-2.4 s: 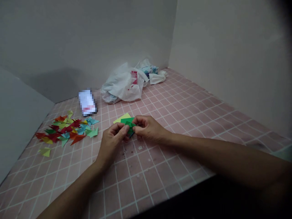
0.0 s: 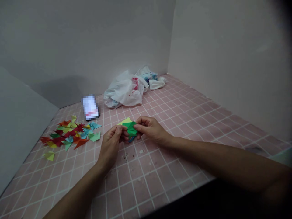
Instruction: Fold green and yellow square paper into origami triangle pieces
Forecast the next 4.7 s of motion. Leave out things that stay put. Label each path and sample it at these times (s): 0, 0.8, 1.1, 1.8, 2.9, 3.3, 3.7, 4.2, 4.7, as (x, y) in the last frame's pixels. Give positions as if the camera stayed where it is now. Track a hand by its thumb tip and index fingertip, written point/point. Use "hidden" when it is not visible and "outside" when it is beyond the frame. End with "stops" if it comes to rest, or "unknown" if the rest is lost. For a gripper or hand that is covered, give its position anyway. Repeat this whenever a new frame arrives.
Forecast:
left hand: (125, 125)/(128, 131) (133, 131)/(132, 138) (133, 133)/(132, 137) (132, 132)/(132, 134) (130, 131)/(128, 137) (131, 132)/(129, 136) (129, 130)/(128, 136) (127, 132)/(130, 132) (131, 132)/(128, 131)
right hand: (131, 126)/(137, 128) (131, 130)/(136, 132) (131, 129)/(136, 130) (133, 125)/(139, 128) (130, 132)/(136, 136) (131, 132)/(137, 135) (131, 129)/(136, 133) (131, 125)/(136, 132) (132, 132)/(135, 130)

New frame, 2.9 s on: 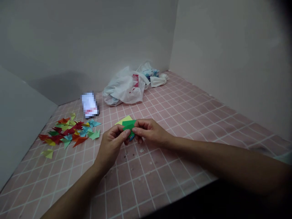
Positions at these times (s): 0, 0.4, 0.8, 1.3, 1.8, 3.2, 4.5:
left hand: (130, 130)/(128, 136) (131, 131)/(129, 135) (129, 129)/(128, 135) (127, 131)/(130, 131) (131, 131)/(128, 130) (128, 130)/(126, 131) (130, 130)/(129, 130)
right hand: (130, 131)/(136, 135) (131, 131)/(137, 134) (131, 127)/(136, 131) (132, 124)/(136, 131) (133, 131)/(136, 129) (136, 132)/(136, 128) (132, 129)/(134, 131)

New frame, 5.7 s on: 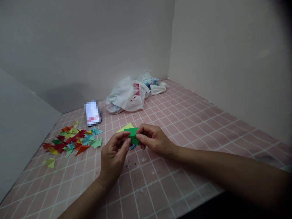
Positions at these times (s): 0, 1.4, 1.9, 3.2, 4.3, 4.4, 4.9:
left hand: (130, 140)/(129, 135) (131, 137)/(132, 136) (131, 137)/(132, 140) (132, 141)/(132, 140) stops
right hand: (135, 136)/(138, 139) (135, 137)/(139, 139) (135, 139)/(138, 141) (134, 138)/(136, 141) (134, 136)/(139, 139) (134, 135)/(140, 139) (135, 133)/(138, 133)

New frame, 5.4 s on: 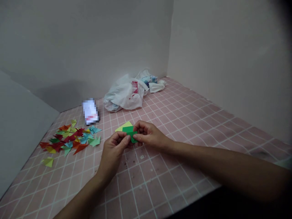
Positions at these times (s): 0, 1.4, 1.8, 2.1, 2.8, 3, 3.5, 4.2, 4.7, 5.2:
right hand: (132, 137)/(135, 133) (134, 136)/(135, 134) (134, 137)/(134, 137) (134, 139)/(133, 134) (136, 138)/(134, 142) (134, 135)/(133, 135) (131, 135)/(136, 137) stops

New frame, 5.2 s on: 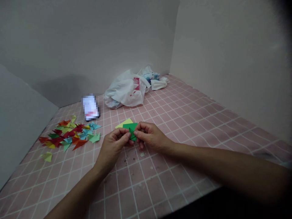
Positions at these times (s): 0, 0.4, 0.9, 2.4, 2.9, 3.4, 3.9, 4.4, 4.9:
green origami paper: (132, 134) (132, 134) (132, 135) (135, 143) (135, 141) (135, 136) (134, 136) (133, 133) (131, 133)
left hand: (133, 133)/(131, 134) (133, 133)/(131, 134) (133, 132)/(130, 133) (137, 139)/(135, 142) (136, 138)/(135, 142) (138, 139)/(134, 144) (136, 141)/(132, 146) (131, 131)/(132, 137) (133, 134)/(132, 139)
right hand: (132, 132)/(137, 135) (132, 133)/(136, 135) (131, 133)/(136, 136) (132, 137)/(137, 137) (131, 135)/(136, 136) (134, 126)/(136, 134) (132, 132)/(138, 140) (134, 127)/(141, 132) (132, 131)/(137, 134)

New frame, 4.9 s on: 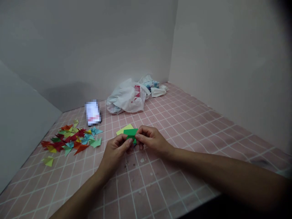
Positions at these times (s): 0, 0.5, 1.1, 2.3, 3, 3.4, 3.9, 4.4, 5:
left hand: (134, 139)/(133, 144) (132, 139)/(131, 141) (133, 139)/(131, 147) (130, 137)/(129, 141) (124, 137)/(127, 134) (131, 137)/(130, 142) (131, 136)/(131, 142) (132, 138)/(131, 144) (134, 142)/(131, 147)

